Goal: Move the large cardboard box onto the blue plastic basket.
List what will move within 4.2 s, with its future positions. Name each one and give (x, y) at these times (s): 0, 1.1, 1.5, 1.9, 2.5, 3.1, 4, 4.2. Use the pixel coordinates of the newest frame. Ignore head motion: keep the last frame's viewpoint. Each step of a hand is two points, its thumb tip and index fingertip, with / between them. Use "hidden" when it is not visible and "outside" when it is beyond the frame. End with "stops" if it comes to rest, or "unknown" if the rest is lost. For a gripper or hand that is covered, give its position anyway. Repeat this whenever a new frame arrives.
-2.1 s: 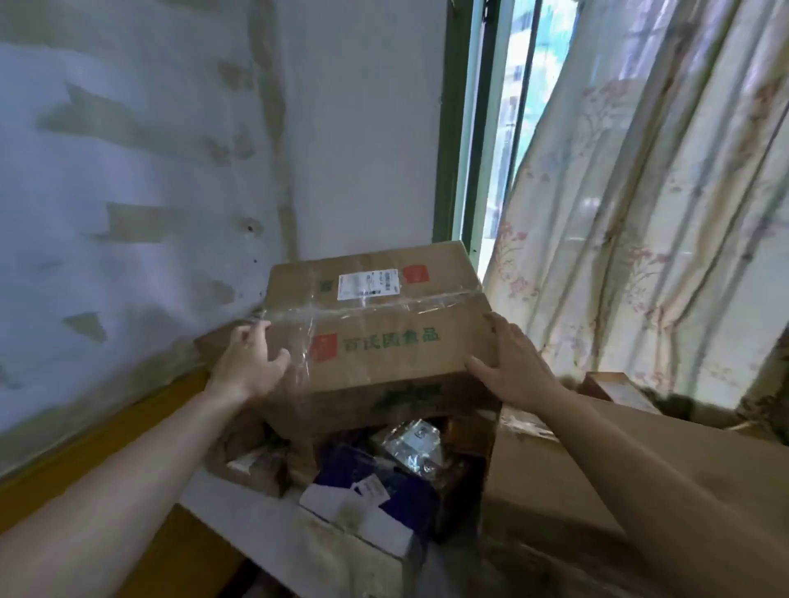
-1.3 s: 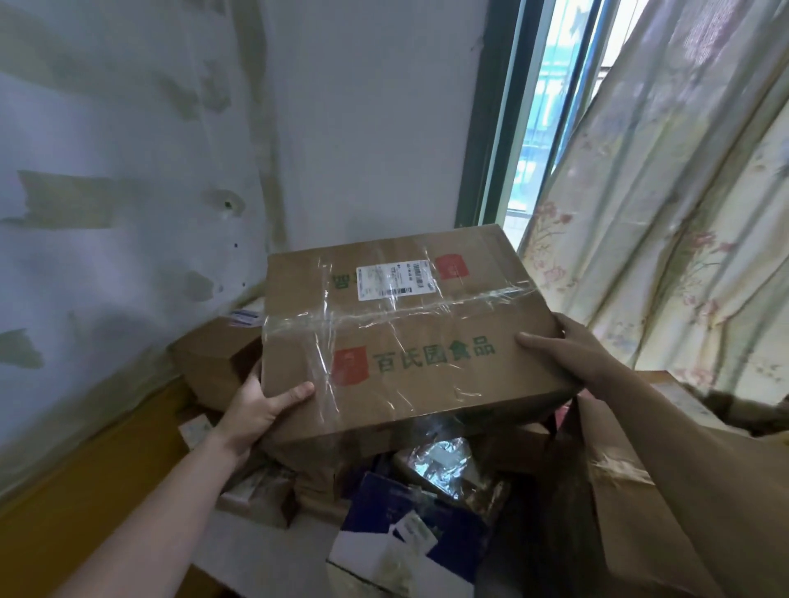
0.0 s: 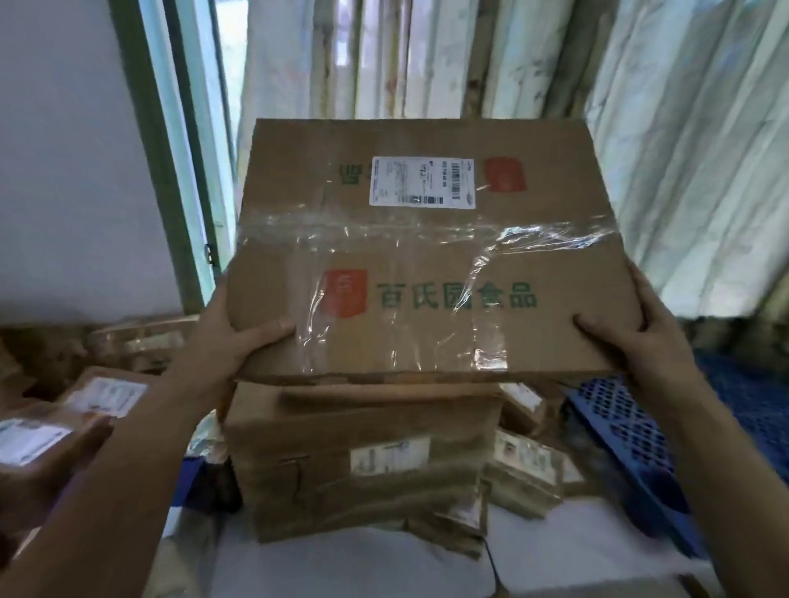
large cardboard box with green lettering and red logos: (429, 250) outside outside outside (746, 365) (737, 359) (695, 363) (695, 363)
left hand: (291, 329)/(264, 266) (769, 357)/(735, 315) outside/(764, 359) (781, 389)/(730, 364) (733, 353)/(708, 343) (729, 355)/(707, 346) (655, 411)/(624, 382) (619, 441)/(589, 408)
right hand: (579, 319)/(616, 251) outside outside outside outside outside (691, 374)/(667, 353) (655, 364)/(634, 344)

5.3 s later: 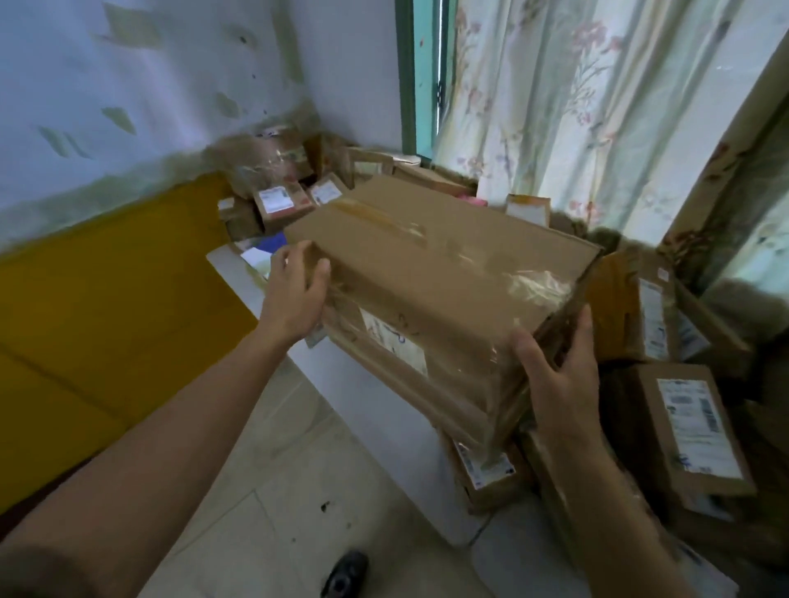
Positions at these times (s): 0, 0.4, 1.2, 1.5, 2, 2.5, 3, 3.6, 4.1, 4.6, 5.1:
large taped cardboard box with handwritten marks: (438, 302) (385, 278) (369, 242) (450, 239) outside hidden hidden hidden hidden hidden hidden
left hand: (326, 260)/(309, 243) (319, 210)/(312, 210) (317, 161)/(316, 149) (364, 124)/(367, 103) outside unknown
right hand: (515, 324)/(585, 295) (501, 330)/(553, 325) (439, 321)/(537, 307) (571, 410)/(725, 419) unknown

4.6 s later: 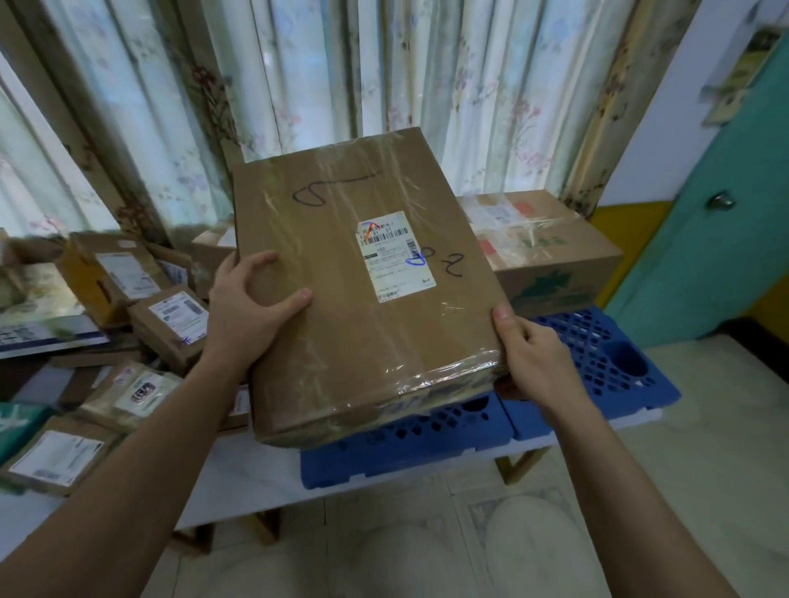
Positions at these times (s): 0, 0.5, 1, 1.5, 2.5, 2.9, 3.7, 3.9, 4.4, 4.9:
large taped cardboard box with handwritten marks: (370, 290) (374, 321) (371, 303) (370, 290) (368, 258) (357, 256) (373, 253) (372, 255) (364, 258) (376, 261)
left hand: (310, 289)/(278, 249) (334, 304)/(308, 275) (334, 286)/(316, 271) (378, 345)/(363, 295) (369, 296)/(352, 256) (302, 254)/(300, 246) (322, 278)/(303, 262) (312, 270)/(300, 267) (301, 279)/(290, 269) (365, 253)/(362, 217)
right hand: (499, 304)/(486, 340) (482, 325)/(476, 363) (465, 299)/(473, 319) (427, 339)/(431, 288) (406, 287)/(412, 250) (404, 290)/(415, 251) (456, 265)/(470, 263) (450, 265)/(467, 261) (445, 265)/(460, 261) (465, 257)/(470, 252)

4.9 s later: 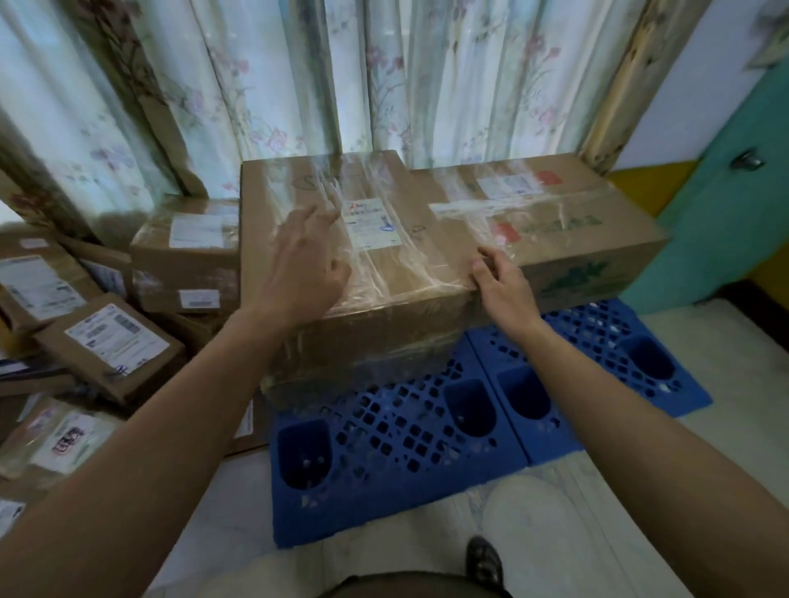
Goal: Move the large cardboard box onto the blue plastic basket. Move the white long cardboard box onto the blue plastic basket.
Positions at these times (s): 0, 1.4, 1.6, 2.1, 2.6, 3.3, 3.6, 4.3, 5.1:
large cardboard box with green lettering and red logos: (542, 231) (536, 226) (536, 228) (536, 213) stops
large taped cardboard box with handwritten marks: (357, 265) (395, 248) (395, 248) (395, 248) (345, 259) (361, 258) stops
left hand: (341, 261)/(334, 209) (471, 244)/(449, 217) (471, 234)/(454, 209) (359, 252)/(327, 234) (263, 294)/(243, 272) outside outside outside outside
right hand: (473, 257)/(478, 246) (620, 230)/(635, 208) (621, 233)/(639, 211) (490, 233)/(482, 203) (350, 242)/(346, 218) (145, 273)/(147, 241) outside/(11, 330) outside outside

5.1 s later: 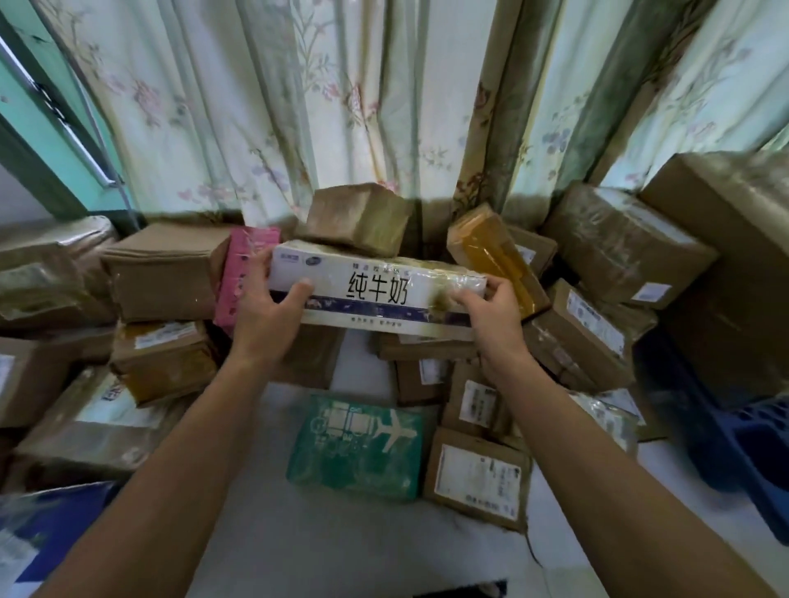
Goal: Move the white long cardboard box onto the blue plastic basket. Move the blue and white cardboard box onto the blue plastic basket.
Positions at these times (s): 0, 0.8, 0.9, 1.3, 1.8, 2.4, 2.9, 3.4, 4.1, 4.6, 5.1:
long white milk carton box: (376, 291) (646, 306) (762, 348) outside outside outside outside outside outside stops
left hand: (310, 277)/(283, 248) (586, 252)/(559, 223) (714, 282)/(675, 273) outside outside outside outside outside outside outside outside
right hand: (451, 288)/(476, 275) outside outside outside outside outside outside outside outside outside (659, 551)/(608, 465)

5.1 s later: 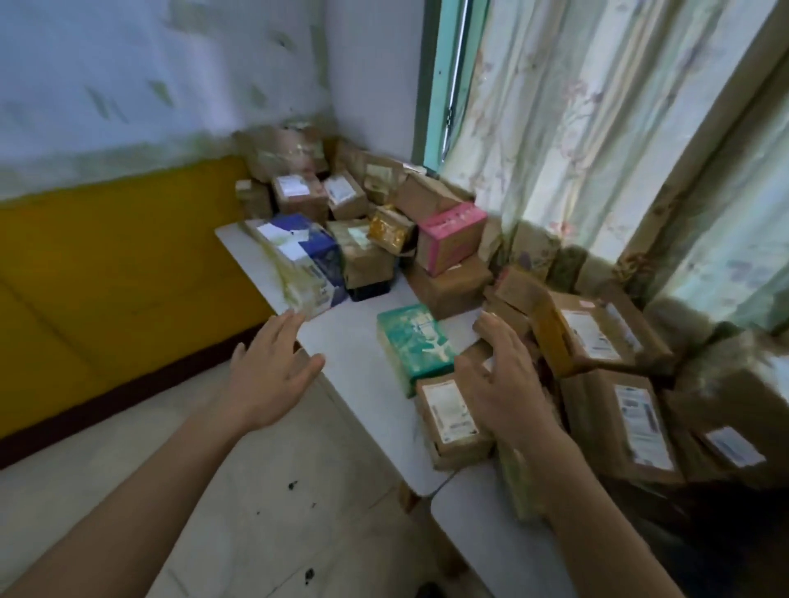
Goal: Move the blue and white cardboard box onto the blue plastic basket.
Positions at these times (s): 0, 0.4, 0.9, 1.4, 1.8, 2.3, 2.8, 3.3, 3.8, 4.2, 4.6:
blue and white cardboard box: (300, 261) (300, 261) (300, 261) (305, 234) (358, 281) outside outside hidden hidden hidden hidden
left hand: (322, 351)/(301, 308) (273, 275)/(255, 248) (256, 226)/(241, 211) (255, 190)/(268, 189) (300, 208)/(334, 201) outside outside unknown
right hand: (461, 354)/(480, 314) (360, 268)/(376, 245) (308, 245)/(322, 245) (298, 219)/(323, 222) (324, 281)/(360, 298) outside unknown

